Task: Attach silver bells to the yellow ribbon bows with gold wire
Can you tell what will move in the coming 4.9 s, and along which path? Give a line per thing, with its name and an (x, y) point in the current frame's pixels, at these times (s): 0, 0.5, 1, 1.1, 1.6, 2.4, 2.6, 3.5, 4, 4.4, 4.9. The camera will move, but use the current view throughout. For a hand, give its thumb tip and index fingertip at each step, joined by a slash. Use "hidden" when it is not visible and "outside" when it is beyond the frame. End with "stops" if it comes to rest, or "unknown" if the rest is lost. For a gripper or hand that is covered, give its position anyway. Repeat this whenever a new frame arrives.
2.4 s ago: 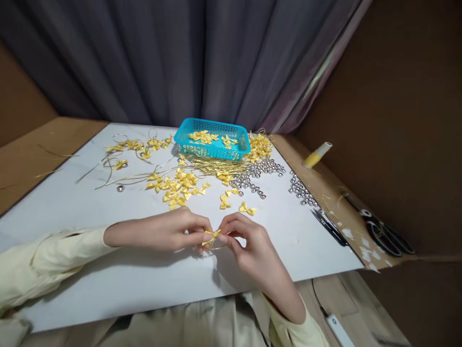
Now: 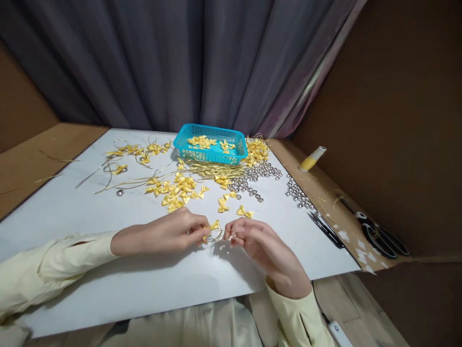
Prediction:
yellow ribbon bow with gold wire and silver bell: (212, 228) (213, 235) (213, 241) (214, 244) (219, 241) (219, 218) (218, 215) (216, 220) (215, 215) (214, 212) (212, 212)
left hand: (210, 231)/(203, 244) (213, 238)/(206, 251) (208, 245)/(202, 261) (211, 248)/(204, 262) (217, 243)/(213, 255) (217, 223)/(216, 234) (216, 219)/(215, 232) (213, 226)/(212, 236) (212, 221)/(209, 232) (212, 218)/(209, 228) (213, 213)/(207, 226)
right hand: (233, 229)/(234, 238) (228, 240)/(231, 224) (221, 243)/(220, 257) (222, 235)/(221, 248) (230, 234)/(228, 241) (231, 237)/(229, 231) (236, 234)/(233, 224) (223, 236)/(220, 242) (219, 248)/(228, 258) (223, 252)/(230, 264) (219, 263)/(212, 268)

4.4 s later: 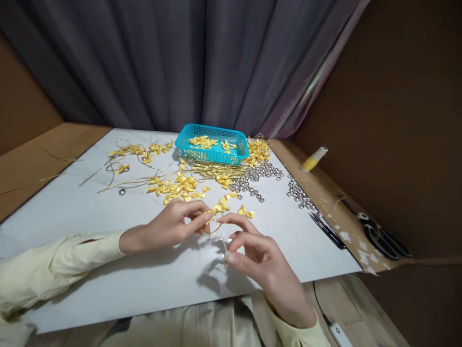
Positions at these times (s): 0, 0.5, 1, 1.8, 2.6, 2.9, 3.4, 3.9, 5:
yellow ribbon bow with gold wire and silver bell: (214, 212) (212, 211) (213, 210) (216, 220) (216, 215) (215, 208) (214, 203) (218, 210) (218, 215)
left hand: (212, 218)/(210, 227) (214, 213)/(208, 226) (214, 211)/(207, 223) (217, 223)/(212, 233) (214, 218)/(212, 231) (215, 209)/(212, 224) (215, 205)/(209, 220) (214, 211)/(211, 223) (215, 215)/(211, 227)
right hand: (223, 252)/(230, 264) (219, 262)/(212, 267) (223, 240)/(220, 241) (230, 222)/(225, 229) (234, 214)/(227, 221) (234, 222)/(232, 228) (219, 237)/(218, 247) (222, 225)/(225, 237) (224, 224)/(226, 236)

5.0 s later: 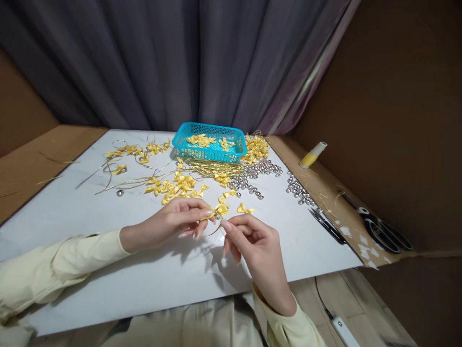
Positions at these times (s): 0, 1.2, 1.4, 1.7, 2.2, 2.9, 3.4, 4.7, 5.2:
yellow ribbon bow with gold wire and silver bell: (217, 213) (214, 221) (214, 221) (217, 226) (215, 232) (215, 235) (218, 229) stops
left hand: (213, 212)/(210, 225) (210, 220)/(205, 231) (209, 220)/(206, 230) (213, 224)/(209, 237) (215, 228)/(209, 242) (215, 230)/(208, 245) (216, 227)/(209, 240) stops
right hand: (223, 222)/(225, 233) (222, 229)/(223, 237) (227, 230)/(228, 240) (234, 227)/(235, 213) (224, 234)/(213, 227) (232, 241)/(211, 233) (240, 231)/(229, 227) (236, 235)/(229, 238) (238, 241)/(230, 246)

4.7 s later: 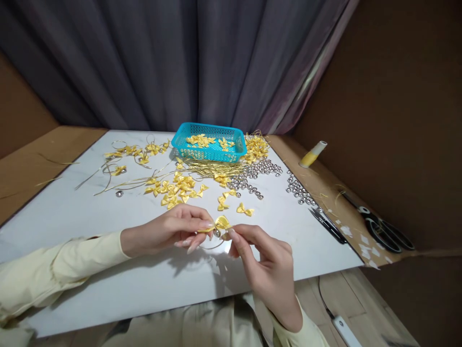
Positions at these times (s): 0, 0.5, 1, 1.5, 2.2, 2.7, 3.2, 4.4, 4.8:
yellow ribbon bow with gold wire and silver bell: (217, 227) (218, 228) (217, 227) (217, 227) (216, 227) (216, 227) (215, 229) (215, 243) (214, 244)
left hand: (214, 226)/(210, 238) (213, 227)/(209, 240) (212, 226)/(208, 238) (212, 226)/(207, 237) (213, 224)/(202, 237) (213, 226)/(202, 238) (212, 227)/(203, 241) (212, 239)/(206, 253) (212, 241)/(204, 255)
right hand: (235, 235)/(228, 238) (237, 241)/(229, 246) (240, 244)/(234, 251) (235, 239)/(228, 248) (233, 239)/(225, 245) (233, 239)/(225, 245) (233, 239)/(225, 245) (249, 258)/(230, 266) (247, 254)/(228, 262)

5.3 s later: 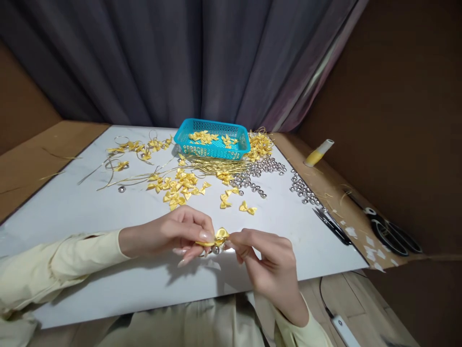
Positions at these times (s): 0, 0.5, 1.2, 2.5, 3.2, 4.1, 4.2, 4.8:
right hand: (245, 242)/(226, 253) (235, 239)/(227, 249) (233, 238)/(225, 246) (246, 249)/(227, 250) (243, 247)/(228, 254) (256, 268)/(229, 259) (257, 269)/(231, 262) (258, 271)/(230, 262)

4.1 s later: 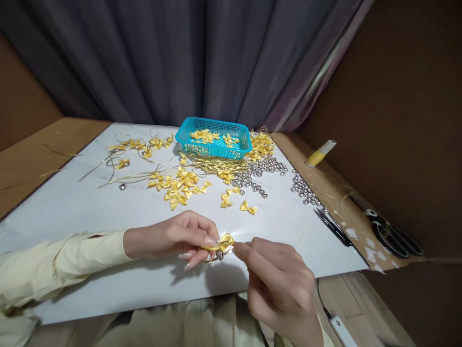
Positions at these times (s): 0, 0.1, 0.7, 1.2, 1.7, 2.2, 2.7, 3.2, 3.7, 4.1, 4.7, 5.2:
yellow ribbon bow with gold wire and silver bell: (221, 245) (221, 245) (221, 245) (220, 241) (220, 235) (217, 231) (215, 228) (215, 224) (217, 226) (217, 228) (217, 224) (218, 223)
left hand: (218, 243)/(210, 257) (219, 243)/(211, 257) (218, 242)/(209, 256) (219, 238)/(210, 250) (215, 233)/(206, 245) (218, 228)/(205, 239) (215, 224)/(204, 237) (218, 223)/(204, 235) (218, 224)/(211, 237) (217, 229)/(210, 241) (215, 224)/(206, 235) (219, 222)/(211, 233)
right hand: (257, 268)/(230, 258) (258, 269)/(232, 261) (259, 271)/(231, 262) (255, 265)/(229, 262) (247, 251)/(227, 258) (244, 246)/(228, 256) (239, 245)/(223, 251) (234, 236)/(218, 240) (225, 230)/(222, 236) (227, 232)/(220, 242) (228, 232)/(226, 240) (241, 229)/(235, 216)

